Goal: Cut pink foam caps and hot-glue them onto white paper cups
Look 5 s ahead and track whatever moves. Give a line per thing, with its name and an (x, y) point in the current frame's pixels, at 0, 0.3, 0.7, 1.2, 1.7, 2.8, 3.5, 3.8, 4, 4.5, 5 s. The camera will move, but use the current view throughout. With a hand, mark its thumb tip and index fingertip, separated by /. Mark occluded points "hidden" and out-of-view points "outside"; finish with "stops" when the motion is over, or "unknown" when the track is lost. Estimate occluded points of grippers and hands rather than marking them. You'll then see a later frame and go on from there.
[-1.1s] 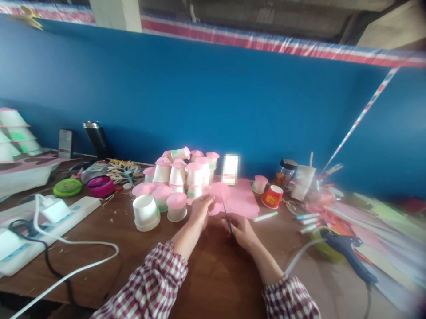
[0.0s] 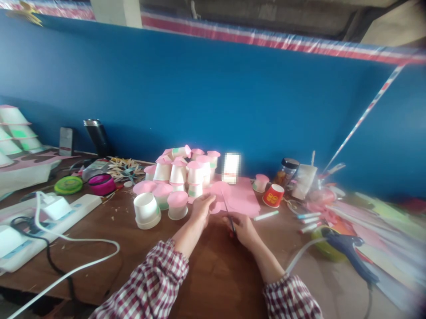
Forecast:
dark-handled scissors: (229, 218) (229, 219) (230, 219) (229, 220) (256, 207) stops
round pink foam cap: (220, 191) (220, 192) (220, 192) (216, 189) (215, 197) (241, 223) (241, 224) (241, 223) (242, 224) (240, 228) (237, 233)
left hand: (218, 195)/(215, 196) (218, 195)/(215, 196) (217, 195)/(214, 196) (211, 191)/(209, 191) (214, 197)/(216, 194) (234, 229)/(237, 223) (239, 228)/(240, 218) (243, 234)/(241, 217) (242, 233)/(239, 219) (239, 232)/(239, 230) (239, 241)/(236, 221)
right hand: (223, 218)/(223, 222) (223, 217)/(226, 225) (223, 218)/(228, 227) (223, 222)/(224, 221) (251, 201)/(247, 206) (256, 199)/(252, 207) stops

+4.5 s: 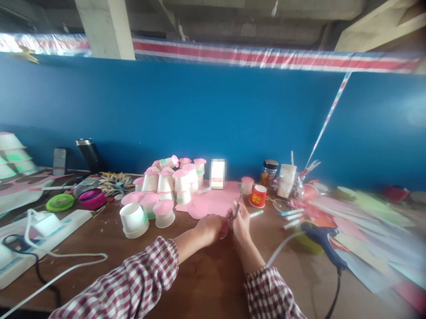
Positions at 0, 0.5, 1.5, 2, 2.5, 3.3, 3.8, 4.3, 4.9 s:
dark-handled scissors: (236, 210) (236, 210) (236, 210) (233, 206) (228, 208) (235, 208) stops
round pink foam cap: (224, 229) (221, 235) (222, 234) (212, 206) (215, 215) (217, 209) (217, 210) (218, 211) (215, 208)
left hand: (222, 234)/(224, 232) (223, 242)/(221, 224) (221, 243)/(221, 227) (209, 208)/(210, 208) (212, 216)/(217, 218) (209, 208)/(213, 207) (213, 209)/(213, 216) (216, 212)/(214, 218) (212, 208)/(210, 215)
right hand: (235, 200)/(233, 209) (234, 201)/(231, 209) (232, 201)/(230, 209) (226, 202)/(228, 203) (220, 207)/(222, 205) (225, 205)/(232, 202) stops

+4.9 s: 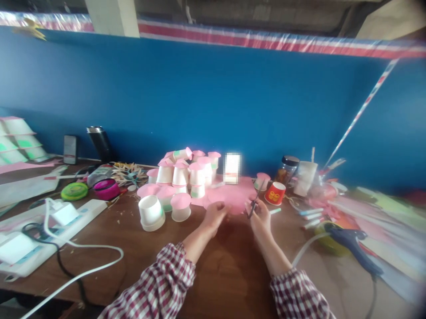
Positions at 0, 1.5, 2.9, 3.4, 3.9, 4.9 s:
dark-handled scissors: (254, 206) (233, 217) (234, 217) (240, 205) (247, 202) (244, 207)
round pink foam cap: (234, 204) (220, 193) (219, 193) (212, 188) (217, 200) (219, 207)
left hand: (232, 204)/(229, 211) (221, 195)/(219, 199) (222, 195)/(219, 199) (212, 191)/(209, 193) (215, 199)/(213, 194) (238, 222)/(240, 222)
right hand: (245, 202)/(249, 199) (227, 218)/(224, 218) (227, 217)/(225, 219) (237, 212)/(243, 213) (245, 208)/(248, 205) (245, 214)/(249, 206)

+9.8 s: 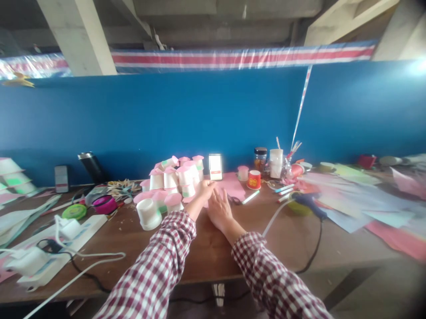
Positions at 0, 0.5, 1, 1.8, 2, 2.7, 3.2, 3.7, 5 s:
left hand: (216, 183)/(216, 185) (220, 180)/(221, 181) (235, 191)/(230, 197) (206, 135)/(205, 138) (216, 179)/(212, 181) (203, 194)/(205, 197) (201, 201)/(202, 204) unknown
right hand: (209, 204)/(207, 190) (211, 205)/(212, 190) (209, 202)/(209, 190) (210, 205)/(208, 208) (223, 189)/(223, 182) (239, 182)/(240, 184) (268, 170)/(269, 166) (245, 168)/(248, 164) (261, 168)/(264, 168)

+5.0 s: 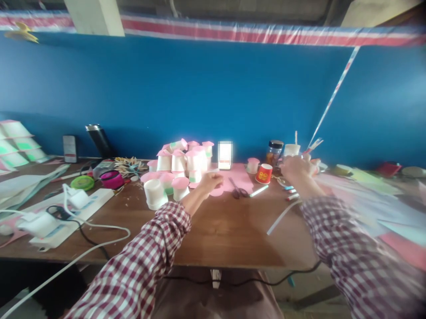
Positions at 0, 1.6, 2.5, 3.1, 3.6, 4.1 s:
left hand: (227, 178)/(224, 179) (210, 189)/(211, 185) (226, 191)/(226, 191) (227, 192)/(223, 196) (227, 180)/(230, 183) unknown
right hand: (278, 163)/(281, 163) (233, 174)/(231, 168) (213, 213)/(212, 199) (216, 225)/(213, 210) (227, 220)/(223, 207) (243, 178)/(238, 185)

